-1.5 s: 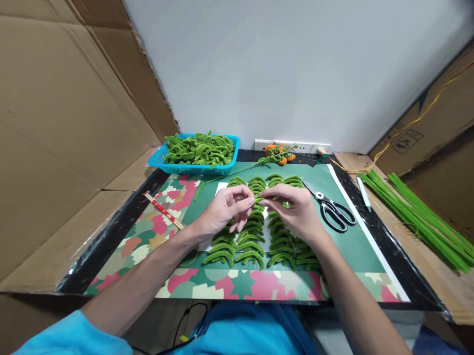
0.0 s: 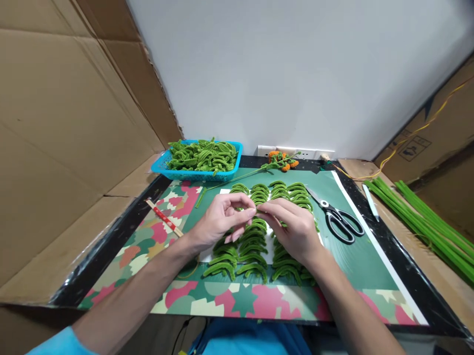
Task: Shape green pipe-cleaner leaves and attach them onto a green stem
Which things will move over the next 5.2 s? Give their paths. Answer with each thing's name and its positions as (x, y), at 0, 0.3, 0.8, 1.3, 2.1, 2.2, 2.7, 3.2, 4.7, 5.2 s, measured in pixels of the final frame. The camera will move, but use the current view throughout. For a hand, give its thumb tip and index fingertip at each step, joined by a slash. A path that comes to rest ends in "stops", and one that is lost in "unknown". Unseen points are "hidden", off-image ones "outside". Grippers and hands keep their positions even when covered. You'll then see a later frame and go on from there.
left hand: (259, 210)/(253, 213) (257, 222)/(255, 220) (257, 209)/(249, 221) (245, 225)/(254, 226) (253, 211)/(246, 216) (252, 217)/(246, 222) (251, 209)/(248, 213) (249, 213)/(247, 214) (257, 210)/(251, 213) (256, 216)/(250, 220)
right hand: (262, 215)/(255, 215) (255, 211)/(266, 223) (261, 215)/(256, 218) (252, 209)/(262, 223) (257, 211)/(253, 215) (256, 214)/(255, 223) (261, 206)/(257, 211) (253, 209)/(258, 217) (258, 210)/(256, 212) (263, 210)/(261, 218)

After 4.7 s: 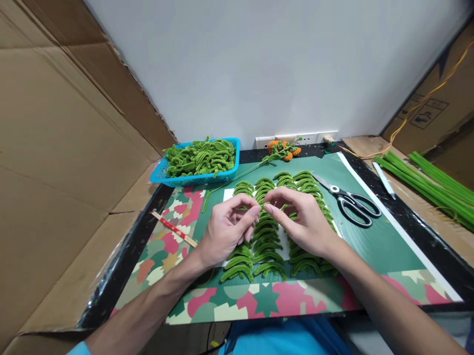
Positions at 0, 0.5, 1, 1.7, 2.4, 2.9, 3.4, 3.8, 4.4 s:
left hand: (265, 208)/(259, 212) (265, 214)/(259, 219) (261, 211)/(260, 219) (258, 210)/(258, 218) (260, 206)/(261, 209) (263, 213)/(259, 234) (262, 214)/(261, 223) (265, 217)/(260, 230) (265, 218)/(260, 233)
right hand: (266, 208)/(264, 211) (271, 207)/(271, 216) (270, 203)/(273, 217) (265, 202)/(264, 207) (266, 207)/(262, 209) (267, 208)/(263, 214) (269, 209)/(262, 212) (267, 210)/(263, 215) (262, 214)/(263, 219)

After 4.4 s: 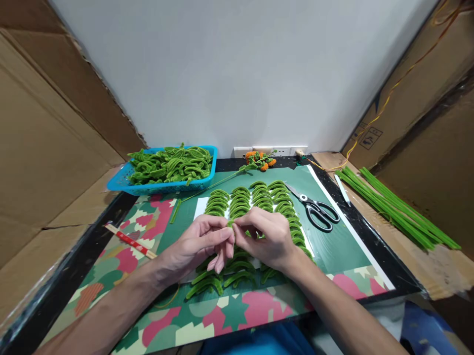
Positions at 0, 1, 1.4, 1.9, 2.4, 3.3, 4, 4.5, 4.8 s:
green pipe-cleaner leaf: (231, 226) (235, 224) (235, 232) (246, 215) (239, 184) (241, 185) (240, 191) hidden hidden
green pipe-cleaner leaf: (176, 211) (176, 211) (176, 211) (176, 211) hidden hidden hidden (177, 204) (175, 199)
left hand: (236, 231)/(231, 246) (230, 228)/(238, 224) (228, 234)/(233, 236) (241, 217)/(245, 216) (236, 178)/(236, 182) (241, 179)/(241, 183) (194, 200)/(185, 210) (175, 209)/(171, 216) (176, 205)/(174, 209)
right hand: (234, 226)/(235, 231) (242, 225)/(240, 233) (243, 235)/(237, 242) (280, 238)/(277, 243) (337, 257)/(328, 257) (348, 254)/(342, 254) (360, 259)/(352, 278) (356, 260)/(354, 284) (357, 261)/(353, 274)

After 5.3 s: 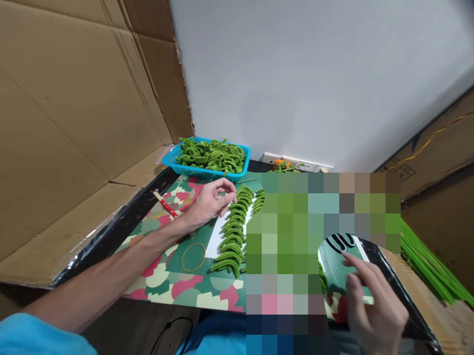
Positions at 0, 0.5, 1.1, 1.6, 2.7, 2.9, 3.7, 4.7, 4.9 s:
green pipe-cleaner leaf: (233, 196) (226, 200) (237, 197) (240, 200) (239, 208) (240, 208) (243, 209) stops
left hand: (242, 196)/(234, 194) (238, 208)/(236, 203) (242, 209)/(241, 200) (242, 209)/(242, 198) (241, 210)/(244, 195) (241, 211)/(245, 195) (242, 205)/(237, 204) (242, 211)/(240, 206) (243, 211)/(242, 206)
right hand: (348, 275)/(342, 258) (236, 221)/(232, 204) (242, 215)/(232, 200) (239, 216)/(235, 206) (240, 216)/(237, 197) (236, 217)/(240, 195) (240, 212)/(242, 203) (243, 210)/(243, 211) (243, 209)/(244, 211)

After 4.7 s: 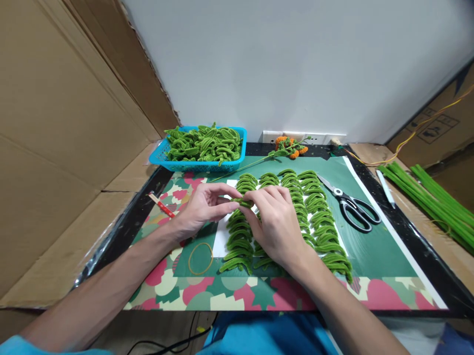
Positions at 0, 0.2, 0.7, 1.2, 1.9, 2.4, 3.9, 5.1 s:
left hand: (241, 205)/(239, 198) (242, 204)/(242, 198) (240, 203)/(238, 201) (242, 203)/(238, 202) (243, 200)/(237, 202) (240, 198)/(235, 208) (240, 200)/(232, 209) (238, 196)/(231, 206)

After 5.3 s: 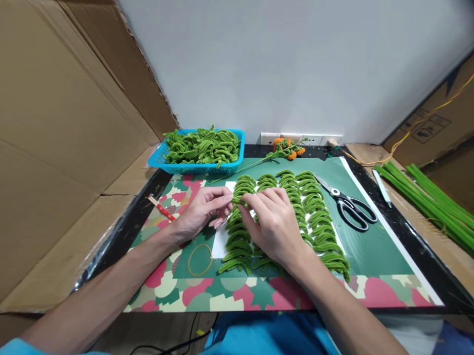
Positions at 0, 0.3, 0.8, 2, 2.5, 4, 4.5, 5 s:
green pipe-cleaner leaf: (238, 200) (237, 199) (240, 200) (237, 208) (235, 217) (235, 211) (235, 206) (235, 206)
left hand: (236, 196)/(230, 207) (234, 192)/(227, 206) (234, 198)/(234, 207) (234, 211)/(231, 213) (232, 217)/(228, 218) (233, 210)/(230, 213) (233, 208)/(230, 209) (236, 206)/(234, 209)
right hand: (242, 204)/(242, 205) (245, 201)/(245, 202) (246, 203)/(243, 210) (245, 209)/(238, 211) (242, 220)/(239, 230) (245, 209)/(239, 216) (241, 213)/(236, 207) (240, 210)/(235, 212)

